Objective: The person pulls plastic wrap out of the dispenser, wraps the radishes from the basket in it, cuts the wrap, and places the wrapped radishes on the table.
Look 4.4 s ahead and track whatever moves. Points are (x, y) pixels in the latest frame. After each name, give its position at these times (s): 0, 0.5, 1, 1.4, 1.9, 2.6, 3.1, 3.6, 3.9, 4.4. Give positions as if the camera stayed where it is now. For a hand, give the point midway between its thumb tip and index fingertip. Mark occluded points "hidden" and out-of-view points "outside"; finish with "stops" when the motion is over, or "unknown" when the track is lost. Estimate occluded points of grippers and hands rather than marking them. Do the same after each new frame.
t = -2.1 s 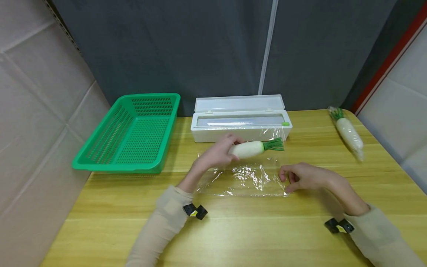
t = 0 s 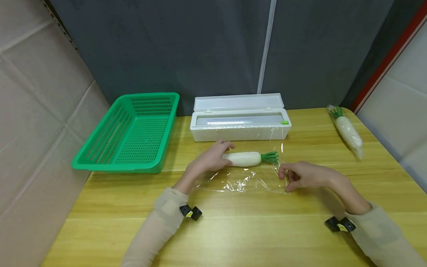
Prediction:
sheet of clear plastic wrap: (242, 170) (242, 170) (242, 170) (242, 170) (242, 170) (242, 169) (241, 167) (241, 162) (241, 160) (241, 158)
left hand: (234, 156) (221, 156) (208, 168) (201, 181) (198, 191) (197, 186) (195, 183) (196, 175) (195, 171) (195, 165)
right hand: (285, 186) (285, 186) (286, 188) (287, 192) (288, 193) (288, 189) (289, 182) (287, 175) (288, 171) (289, 165)

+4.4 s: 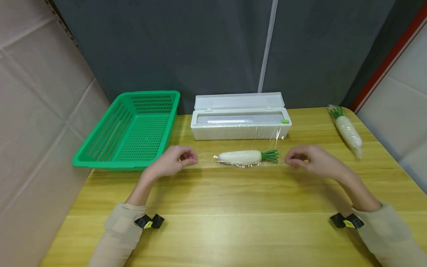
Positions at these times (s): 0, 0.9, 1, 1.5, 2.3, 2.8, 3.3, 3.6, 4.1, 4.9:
sheet of clear plastic wrap: (242, 156) (242, 153) (242, 152) (242, 150) (241, 149) stops
left hand: (195, 163) (197, 149) (198, 148) (199, 145) (200, 147) (200, 147) (201, 147) (200, 146) (198, 142) (217, 135)
right hand: (289, 164) (288, 149) (287, 148) (286, 143) (284, 147) (285, 148) (284, 148) (284, 148) (290, 141) (289, 122)

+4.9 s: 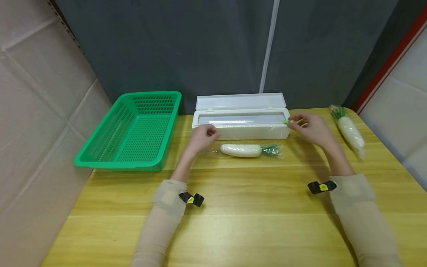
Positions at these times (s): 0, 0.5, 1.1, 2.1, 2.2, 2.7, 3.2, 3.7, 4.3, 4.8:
left hand: (219, 135) (240, 133) (262, 132) (283, 123) (285, 122) (288, 122) (287, 121) (286, 122) (283, 122) (279, 122)
right hand: (290, 122) (282, 123) (278, 123) (281, 122) stops

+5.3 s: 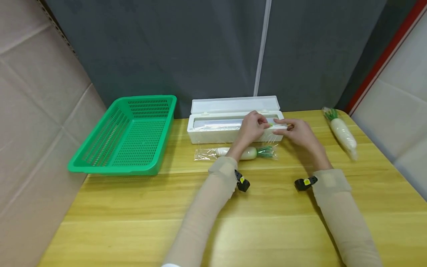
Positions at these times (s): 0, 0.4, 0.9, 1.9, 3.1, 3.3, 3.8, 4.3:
small green slide cutter: (271, 125) (268, 126) (267, 126) (260, 126) (247, 125) (243, 125) (236, 125) (232, 125)
left hand: (269, 125) (267, 125) (267, 124) (264, 124) (253, 124) (249, 124) (242, 124) (239, 125)

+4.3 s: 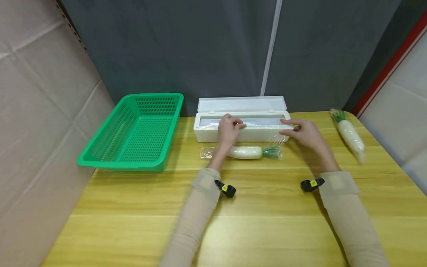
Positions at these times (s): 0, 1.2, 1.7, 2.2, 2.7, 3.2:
small green slide cutter: (238, 125) (223, 125) (213, 125) (207, 125) (205, 125) (203, 124)
left hand: (245, 124) (229, 124) (220, 124) (213, 124) (205, 124) (201, 124)

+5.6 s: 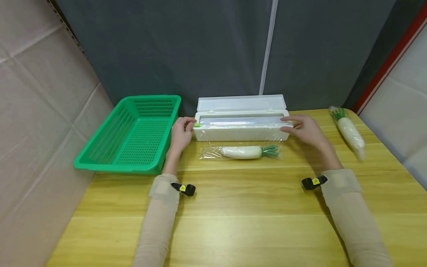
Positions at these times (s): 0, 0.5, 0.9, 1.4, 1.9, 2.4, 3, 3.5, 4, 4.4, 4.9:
left hand: (192, 122) (201, 123) (206, 126) (206, 126) (206, 126) (206, 127) (206, 129) (206, 132) (206, 138) (206, 143) (207, 147)
right hand: (283, 124) (283, 123) (280, 124) (281, 125) (284, 126) (285, 126) (284, 126) (284, 127) (282, 131) (284, 134) (284, 139)

